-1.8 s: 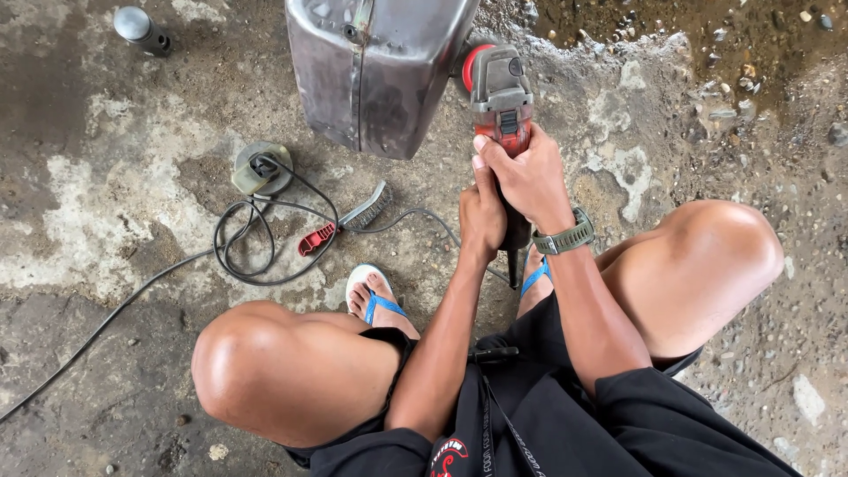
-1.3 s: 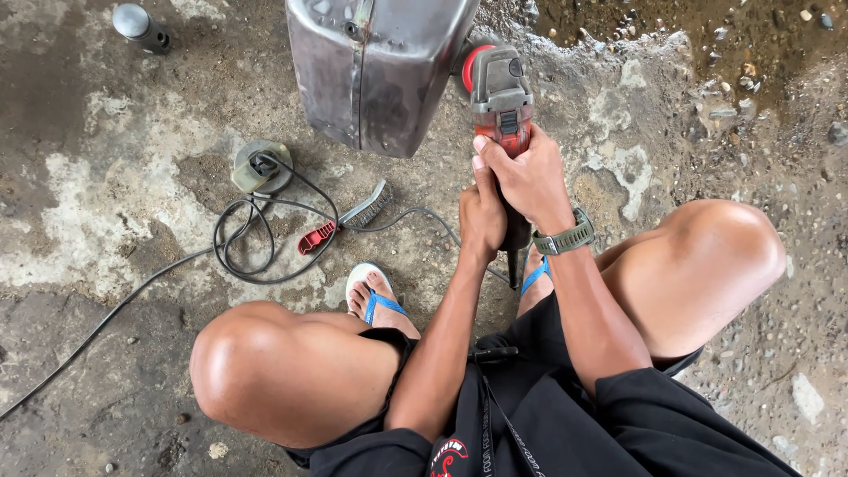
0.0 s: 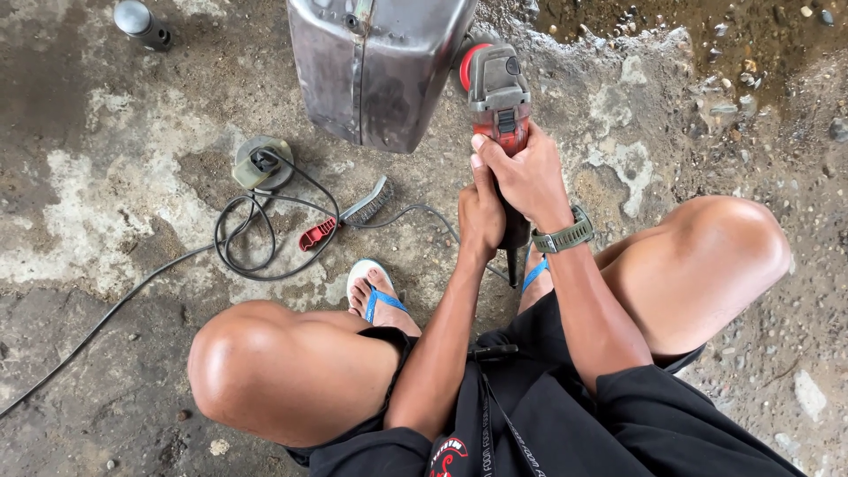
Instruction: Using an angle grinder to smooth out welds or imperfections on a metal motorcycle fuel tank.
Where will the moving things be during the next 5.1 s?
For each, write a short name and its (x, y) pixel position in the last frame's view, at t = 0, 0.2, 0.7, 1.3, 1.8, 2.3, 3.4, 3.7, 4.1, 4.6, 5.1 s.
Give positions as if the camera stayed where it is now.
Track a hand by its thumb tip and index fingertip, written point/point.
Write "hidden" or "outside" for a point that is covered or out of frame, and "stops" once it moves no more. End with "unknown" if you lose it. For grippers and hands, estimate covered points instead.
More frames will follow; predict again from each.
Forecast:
red and grey angle grinder: (502, 129) (502, 129) (502, 129) (502, 127) (503, 126) (506, 124) (509, 121) (511, 121) (512, 119) (514, 115) (564, 119)
left hand: (474, 161)/(511, 202) (475, 160)/(511, 201) (475, 161)/(511, 201) (474, 159)/(509, 201) (475, 158)/(510, 201) (476, 157)/(511, 199) (479, 153)/(513, 195) (479, 153)/(513, 196) (481, 150)/(515, 195) (483, 148)/(516, 193) (529, 147)/(532, 194)
right hand: (477, 140)/(492, 146) (476, 141)/(492, 146) (476, 139)/(492, 145) (474, 137)/(491, 143) (477, 138)/(493, 142) (478, 135)/(496, 141) (481, 129)/(497, 137) (482, 129)/(499, 136) (483, 127)/(500, 135) (486, 123)/(503, 131) (546, 122)/(553, 127)

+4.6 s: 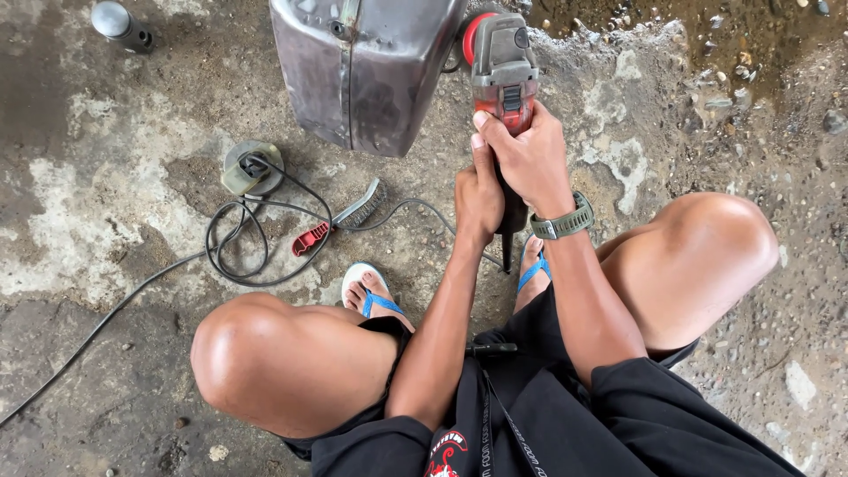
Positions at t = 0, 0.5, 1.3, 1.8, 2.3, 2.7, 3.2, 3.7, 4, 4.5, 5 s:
red and grey angle grinder: (506, 107) (557, 110) (520, 109) (513, 105) stops
left hand: (476, 141)/(511, 186) (523, 139)/(528, 186) (490, 138)/(508, 187) (477, 136)/(506, 186) stops
right hand: (478, 116)/(496, 124) (539, 114)/(545, 119) (507, 114)/(516, 114) (491, 111)/(505, 117) stops

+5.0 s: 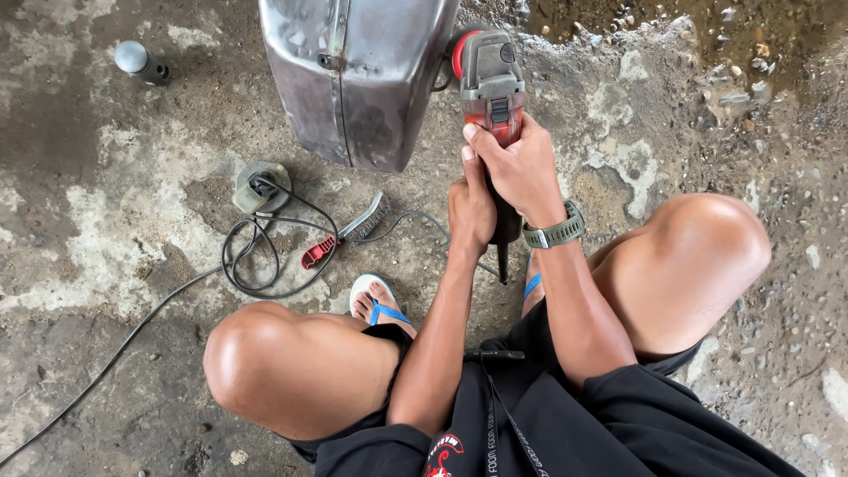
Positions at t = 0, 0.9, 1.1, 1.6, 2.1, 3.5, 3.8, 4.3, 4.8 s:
red and grey angle grinder: (494, 119) (494, 117) (495, 120) (496, 117) (494, 117) (489, 122) (490, 122) (582, 122) (579, 125)
left hand: (465, 151)/(502, 197) (466, 149)/(502, 194) (466, 151)/(502, 197) (467, 149)/(502, 196) (465, 149)/(501, 195) (459, 153)/(496, 199) (459, 155)/(497, 200) (545, 149)/(548, 199) (542, 146)/(543, 197)
right hand: (466, 129)/(483, 137) (469, 126)/(486, 136) (469, 128)/(486, 138) (468, 126)/(487, 136) (467, 127)/(486, 136) (462, 132)/(479, 139) (465, 135)/(480, 138) (563, 122)/(569, 131) (564, 119)/(570, 129)

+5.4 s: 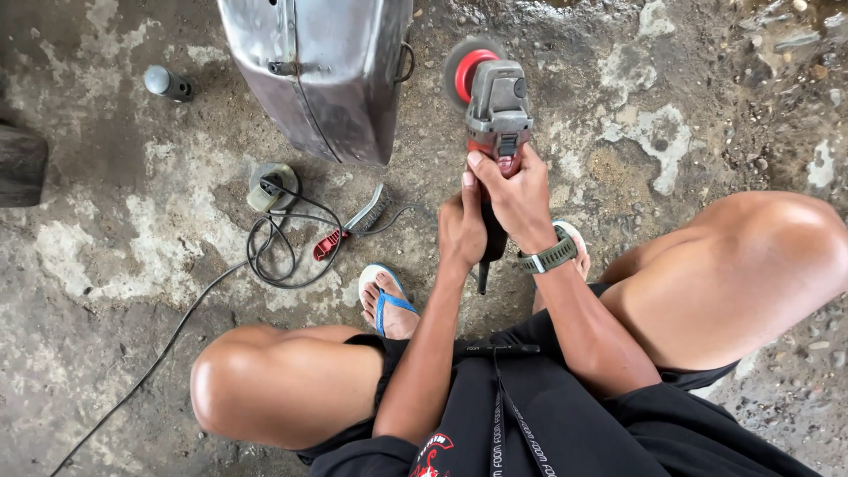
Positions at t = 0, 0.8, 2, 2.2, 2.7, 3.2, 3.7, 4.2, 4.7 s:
red and grey angle grinder: (497, 150) (471, 161) stops
left hand: (467, 176)/(490, 215) (445, 186)/(482, 201) (450, 187)/(491, 206) (452, 187)/(492, 206) stops
right hand: (459, 155)/(472, 157) (438, 177)/(463, 162) stops

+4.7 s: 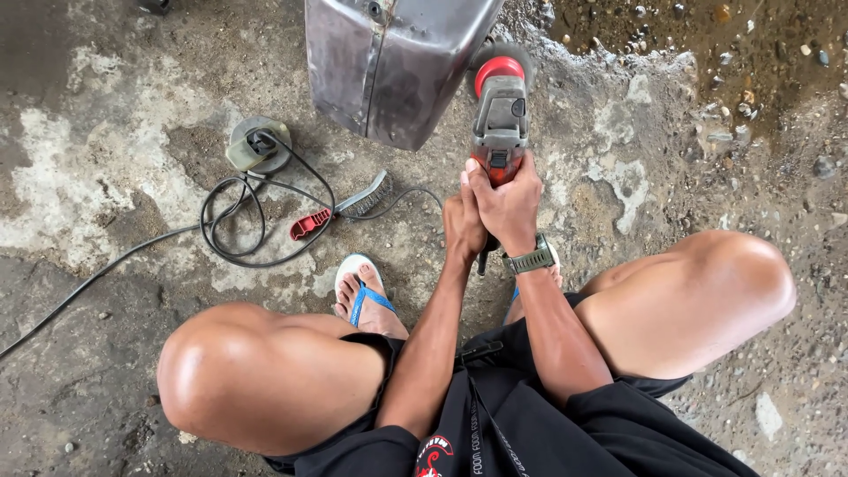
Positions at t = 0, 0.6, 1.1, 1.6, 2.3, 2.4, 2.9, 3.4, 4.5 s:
red and grey angle grinder: (498, 156) (497, 158) (494, 158) (493, 157) (493, 157) (512, 169) (541, 174) (543, 177) (501, 169)
left hand: (464, 183)/(490, 213) (464, 183)/(488, 213) (463, 184)/(488, 212) (460, 183)/(487, 210) (462, 182)/(486, 209) (479, 186)/(496, 220) (520, 193)/(507, 225) (533, 191)/(505, 239) (496, 193)/(461, 233)
right hand: (468, 164)/(493, 158) (465, 164)/(493, 158) (464, 165)/(493, 158) (462, 167)/(493, 154) (464, 166)/(493, 153) (483, 173)/(505, 170) (528, 170)/(531, 178) (545, 166)/(539, 186) (513, 160)/(504, 183)

